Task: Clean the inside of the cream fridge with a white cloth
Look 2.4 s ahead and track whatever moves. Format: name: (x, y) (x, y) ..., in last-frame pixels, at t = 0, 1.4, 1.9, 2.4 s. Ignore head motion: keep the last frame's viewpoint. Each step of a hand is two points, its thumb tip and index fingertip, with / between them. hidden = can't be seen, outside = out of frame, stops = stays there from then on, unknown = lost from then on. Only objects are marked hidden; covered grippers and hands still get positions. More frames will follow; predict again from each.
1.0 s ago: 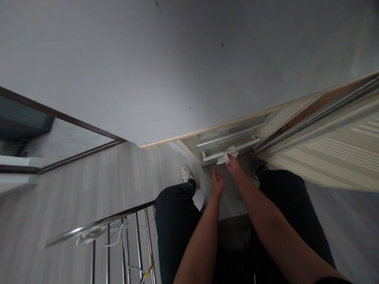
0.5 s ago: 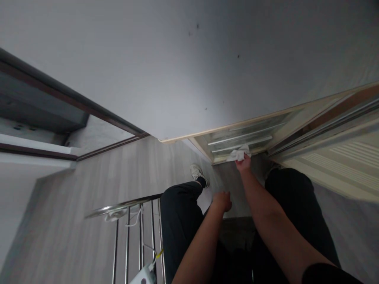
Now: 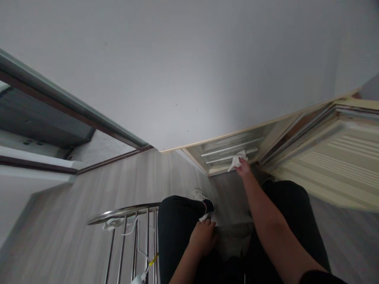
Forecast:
white cloth: (237, 161) (258, 187) (272, 178) (241, 184)
left hand: (218, 234)/(219, 222) (255, 192)/(253, 193) (262, 174)/(262, 173) (247, 191)/(250, 191)
right hand: (238, 157)/(238, 158) (265, 183)/(259, 183) (272, 187)/(273, 182) (251, 186)/(253, 186)

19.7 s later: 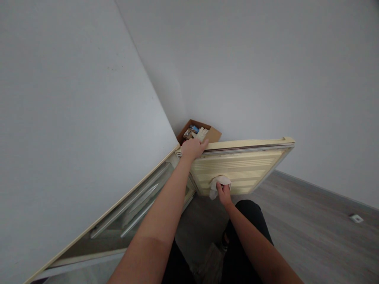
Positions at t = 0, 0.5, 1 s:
white cloth: (219, 185) (218, 186) (232, 183)
right hand: (218, 183)/(217, 182) (224, 179)/(222, 183) (233, 176)/(231, 184)

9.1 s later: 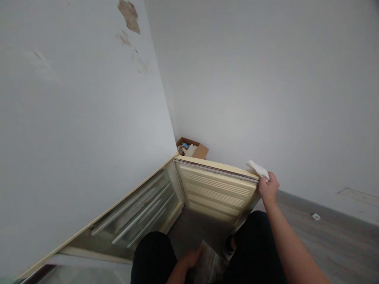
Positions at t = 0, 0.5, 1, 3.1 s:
white cloth: (259, 170) (260, 168) (262, 170) (203, 267)
cream fridge door: (216, 191) (217, 189) (216, 188) (179, 219)
translucent grey plastic drawer: (208, 264) hidden hidden outside
right hand: (263, 177)/(261, 176) (264, 176)/(262, 172) (266, 177)/(264, 175) outside/(199, 282)

